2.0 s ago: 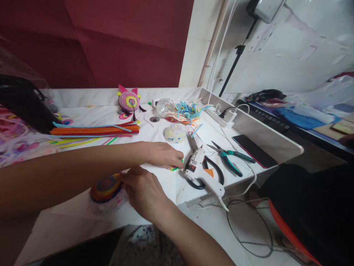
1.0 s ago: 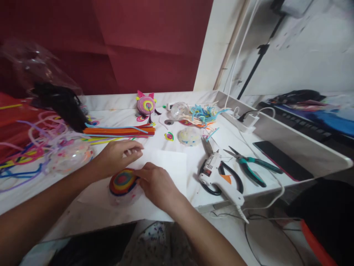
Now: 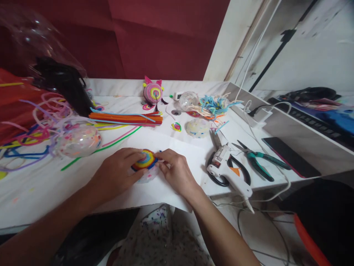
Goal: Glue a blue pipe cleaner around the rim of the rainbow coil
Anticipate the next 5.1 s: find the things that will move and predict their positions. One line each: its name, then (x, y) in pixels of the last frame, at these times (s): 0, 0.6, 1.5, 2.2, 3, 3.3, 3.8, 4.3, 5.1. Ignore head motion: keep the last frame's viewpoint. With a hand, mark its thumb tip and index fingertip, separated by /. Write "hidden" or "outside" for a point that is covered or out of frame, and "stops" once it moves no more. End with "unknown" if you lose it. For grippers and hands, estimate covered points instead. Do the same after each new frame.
rainbow pipe cleaner coil with blue rim on a clear dome: (144, 162) (148, 162) (150, 158) (147, 159) (150, 161) (151, 160) (151, 161) (149, 162) (143, 164)
right hand: (158, 163)/(148, 157) (161, 162)/(148, 156) (160, 156)/(149, 150) (155, 156)/(143, 146) (162, 153)/(151, 145) (164, 153)/(152, 149) (160, 159)/(150, 154) (157, 155)/(147, 159) (157, 157)/(141, 159)

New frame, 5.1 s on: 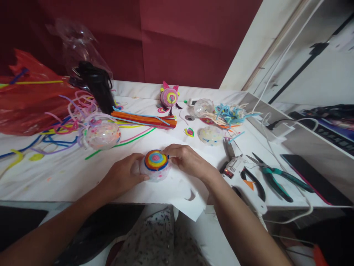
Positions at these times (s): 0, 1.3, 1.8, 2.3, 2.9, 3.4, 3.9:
left hand: (146, 173)/(145, 158) (155, 160)/(156, 159) (155, 161)/(155, 160) (152, 162)/(154, 159) (154, 162)/(155, 157) stops
right hand: (170, 158)/(155, 158) (163, 163)/(158, 155) (167, 161)/(161, 155) (167, 163)/(160, 159) (165, 156)/(158, 154) stops

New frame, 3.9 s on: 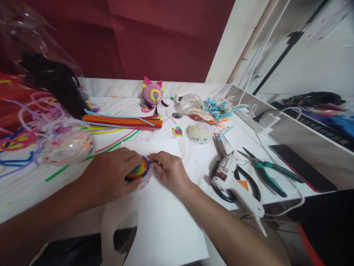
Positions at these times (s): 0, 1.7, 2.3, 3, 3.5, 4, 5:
right hand: (150, 162)/(143, 161) (147, 164)/(141, 160) (151, 164)/(143, 161) (154, 163)/(145, 159) (158, 166)/(150, 167) (146, 170)/(147, 175) (157, 157)/(155, 159)

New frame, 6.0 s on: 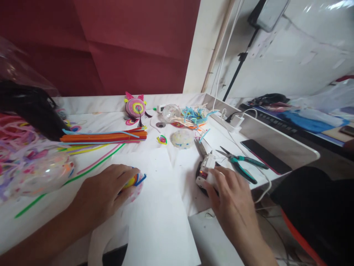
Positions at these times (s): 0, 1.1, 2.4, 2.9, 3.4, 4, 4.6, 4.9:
white hot glue gun: (211, 174) (215, 186) (174, 184) (175, 190) (175, 183) (170, 174) (173, 176) (175, 181)
left hand: (127, 184)/(139, 174) (129, 182)/(136, 167) stops
right hand: (207, 179)/(205, 171) (216, 198)/(204, 190) (174, 185)/(165, 205) (176, 192)/(168, 208) (175, 184)/(168, 199) (169, 173)/(164, 188) (172, 176)/(168, 192) (175, 181)/(169, 198)

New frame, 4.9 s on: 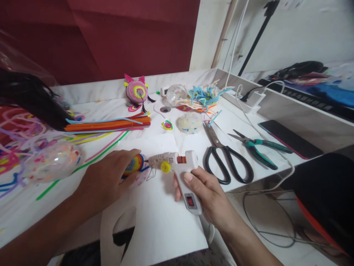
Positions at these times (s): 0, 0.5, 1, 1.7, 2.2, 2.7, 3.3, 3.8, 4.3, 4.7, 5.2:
white hot glue gun: (181, 168) (181, 177) (181, 181) (192, 173) (251, 168) (222, 157) (224, 164) stops
left hand: (135, 168)/(139, 155) (134, 169)/(138, 153) (132, 167)/(139, 152) (132, 166)/(137, 152) (133, 167)/(136, 154) (137, 167)/(135, 154) (135, 167)/(140, 153) (133, 168)/(141, 153) (133, 169)/(141, 154) (133, 169)/(141, 165) (133, 169)/(145, 166)
right hand: (181, 169)/(175, 185) (180, 180)/(177, 198) (182, 186)/(169, 193) (195, 174)/(182, 180) (243, 190)/(251, 163) (226, 170)/(220, 157) (167, 173)/(158, 167) (153, 161)/(150, 167) (151, 159)/(150, 165) (151, 157)/(147, 164) (151, 155)/(146, 158)

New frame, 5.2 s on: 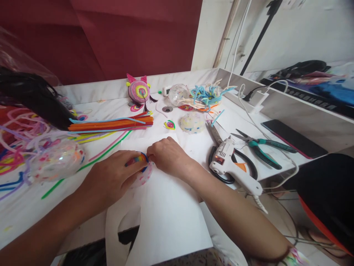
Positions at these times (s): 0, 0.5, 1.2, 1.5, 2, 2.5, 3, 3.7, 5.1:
rainbow pipe cleaner coil with blue rim on a clear dome: (140, 163) (139, 163) (137, 164) (136, 166) (134, 164) (132, 166) stops
left hand: (137, 168)/(148, 165) (137, 168)/(147, 165) (136, 169)/(146, 167) (135, 169)/(140, 160) (135, 170)/(138, 158) (129, 171)/(138, 158) (127, 173)/(137, 157) (126, 172)/(136, 157) (127, 173)/(126, 159)
right hand: (154, 154)/(149, 158) (153, 155)/(149, 162) (149, 159)/(149, 166) (149, 159)/(149, 165) (153, 164)/(150, 170) (152, 164)/(149, 172) (152, 164)/(150, 171) (150, 160)/(143, 164) (147, 158)/(133, 157)

